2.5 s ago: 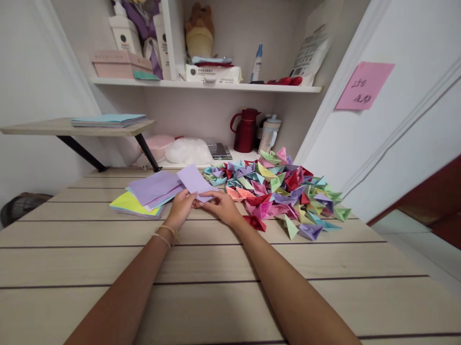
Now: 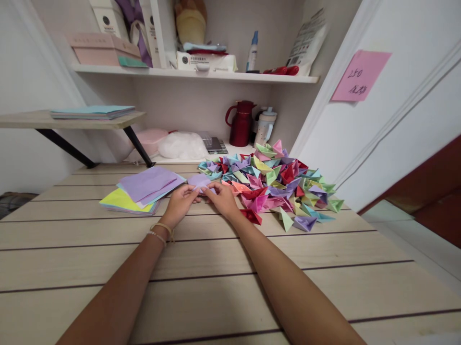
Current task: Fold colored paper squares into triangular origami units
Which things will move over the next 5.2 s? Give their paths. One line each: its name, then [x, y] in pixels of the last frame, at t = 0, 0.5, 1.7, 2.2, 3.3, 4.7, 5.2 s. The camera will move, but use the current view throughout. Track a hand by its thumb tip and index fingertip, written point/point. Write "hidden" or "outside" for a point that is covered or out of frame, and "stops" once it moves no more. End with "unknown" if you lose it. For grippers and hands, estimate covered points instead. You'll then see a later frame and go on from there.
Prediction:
right hand: [203, 189]/[204, 192] [204, 188]/[204, 193] [204, 189]/[204, 191] [198, 199]/[201, 187] [204, 190]/[206, 186] [204, 193]/[201, 189] [209, 192]/[205, 194]

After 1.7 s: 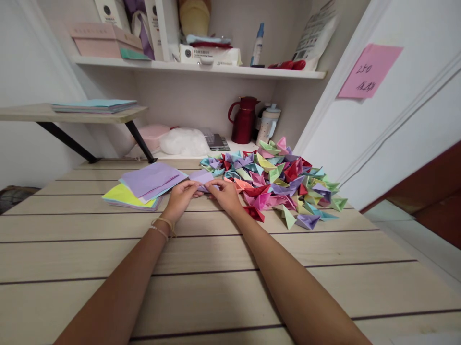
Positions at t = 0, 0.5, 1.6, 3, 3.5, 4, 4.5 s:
left hand: [202, 185]/[202, 186] [199, 184]/[201, 184] [204, 190]/[198, 182] [203, 188]/[199, 185] [206, 190]/[204, 184] [202, 187]/[201, 183] [200, 186]/[196, 176]
right hand: [207, 185]/[206, 188] [200, 196]/[204, 184] [207, 187]/[208, 182] [206, 189]/[204, 185] [211, 188]/[207, 190] [207, 187]/[203, 182] [209, 185]/[210, 186]

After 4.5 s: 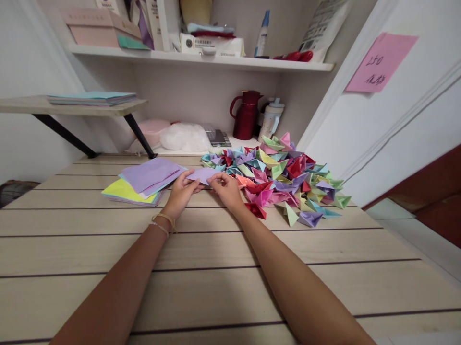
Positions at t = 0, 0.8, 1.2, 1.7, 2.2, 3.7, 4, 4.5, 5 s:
lavender origami paper sheet: [203, 176] [210, 171] [211, 175] [214, 178] [207, 179] stops
left hand: [201, 181]/[197, 172] [207, 186]/[207, 179] [201, 184]/[201, 178] [212, 192]/[208, 187] [206, 184]/[200, 182] [208, 188]/[206, 183] [207, 184]/[208, 180] [202, 179]/[202, 176] [206, 185]/[202, 177]
right hand: [210, 181]/[211, 182] [215, 182]/[211, 179] [223, 178]/[222, 175] [227, 179]/[221, 175] [222, 180]/[215, 178] [217, 178]/[213, 178] [215, 178]/[213, 177] [215, 178]/[214, 175] [217, 179]/[219, 170]

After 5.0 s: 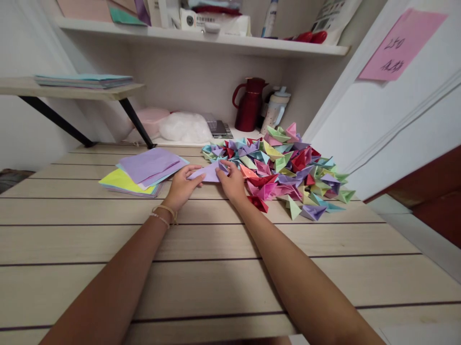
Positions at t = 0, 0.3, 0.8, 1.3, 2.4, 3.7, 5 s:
lavender origami paper sheet: [208, 172] [209, 173] [208, 172] [206, 167] [201, 170] [199, 185] [204, 190]
left hand: [207, 176]/[203, 168] [207, 177]/[204, 171] [208, 179]/[203, 171] [196, 168]/[192, 174] [197, 169]/[194, 167] [198, 169]/[198, 177] [215, 186]/[210, 171]
right hand: [218, 170]/[220, 162] [218, 170]/[220, 163] [218, 169]/[219, 164] [220, 165]/[218, 171] [210, 173]/[217, 172] [202, 185]/[204, 186] [210, 174]/[208, 177]

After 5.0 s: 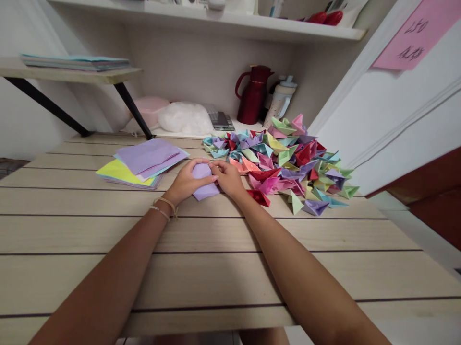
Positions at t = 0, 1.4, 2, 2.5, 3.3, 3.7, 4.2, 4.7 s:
left hand: [215, 179]/[210, 163] [201, 162]/[202, 164] [200, 162]/[202, 163] [201, 163]/[202, 163] [199, 161]/[200, 162] [199, 160]/[199, 161] [202, 162]/[203, 164] [202, 163]/[203, 164]

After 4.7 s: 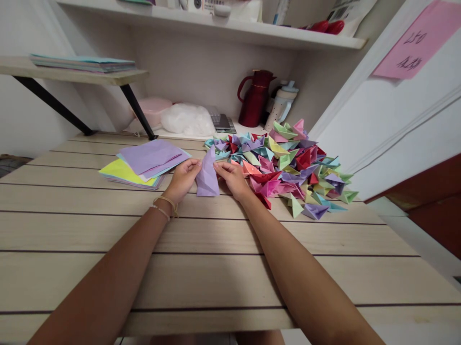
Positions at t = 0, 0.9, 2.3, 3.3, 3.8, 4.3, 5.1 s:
lavender origami paper sheet: [207, 176] [210, 180] [217, 178] [214, 169] [210, 167] [213, 168] [214, 170]
left hand: [204, 164]/[205, 165] [207, 172]/[206, 167] [210, 192]/[223, 173] [211, 168]/[209, 170] [204, 162]/[203, 173] [209, 167]/[209, 170] [210, 169]/[210, 170]
right hand: [214, 165]/[213, 172] [216, 167]/[218, 158] [223, 164]/[221, 159] [219, 166]/[221, 161] [217, 170]/[219, 165] [215, 171]/[212, 167] [223, 158]/[214, 171]

